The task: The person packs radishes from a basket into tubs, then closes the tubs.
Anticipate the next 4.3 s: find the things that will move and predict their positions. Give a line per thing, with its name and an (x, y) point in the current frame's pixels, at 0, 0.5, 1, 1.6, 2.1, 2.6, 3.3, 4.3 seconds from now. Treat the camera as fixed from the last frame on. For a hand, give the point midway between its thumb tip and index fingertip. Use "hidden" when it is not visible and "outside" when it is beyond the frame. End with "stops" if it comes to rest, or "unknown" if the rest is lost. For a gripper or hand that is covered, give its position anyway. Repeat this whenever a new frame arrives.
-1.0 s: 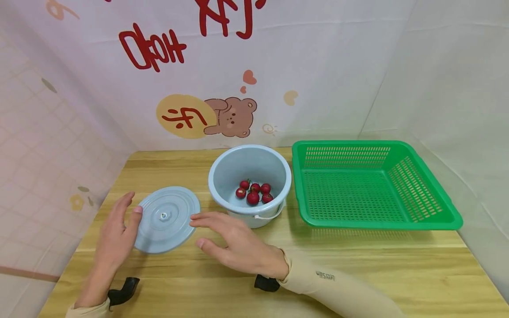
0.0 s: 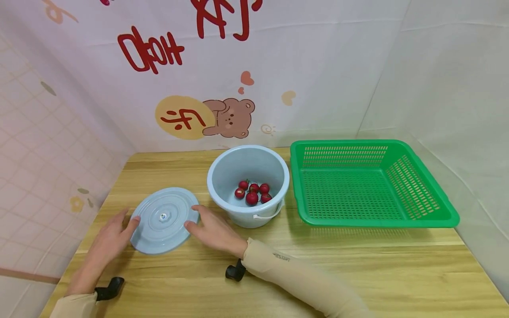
light blue round lid: (164, 219) (163, 219) (162, 220) (154, 216) (144, 214) (138, 209) (140, 202) (173, 191)
left hand: (129, 214) (132, 224) (128, 217) (116, 221) (108, 217) (99, 211) (99, 203) (124, 196)
right hand: (188, 214) (191, 211) (191, 209) (186, 203) (177, 203) (171, 200) (175, 194) (216, 179)

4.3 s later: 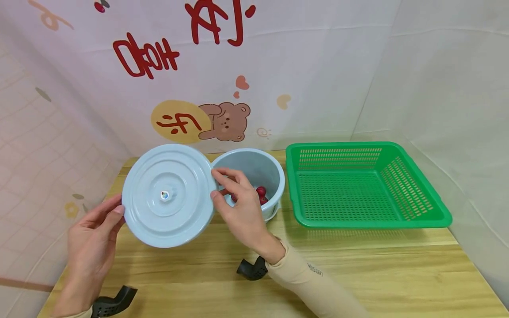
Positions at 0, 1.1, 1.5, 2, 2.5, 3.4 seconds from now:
light blue round lid: (169, 195) (209, 183) (219, 180) (231, 177) (239, 177) (244, 179)
left hand: (120, 201) (159, 192) (171, 188) (184, 185) (194, 185) (203, 187)
right hand: (212, 183) (253, 172) (264, 172) (274, 170) (281, 170) (284, 173)

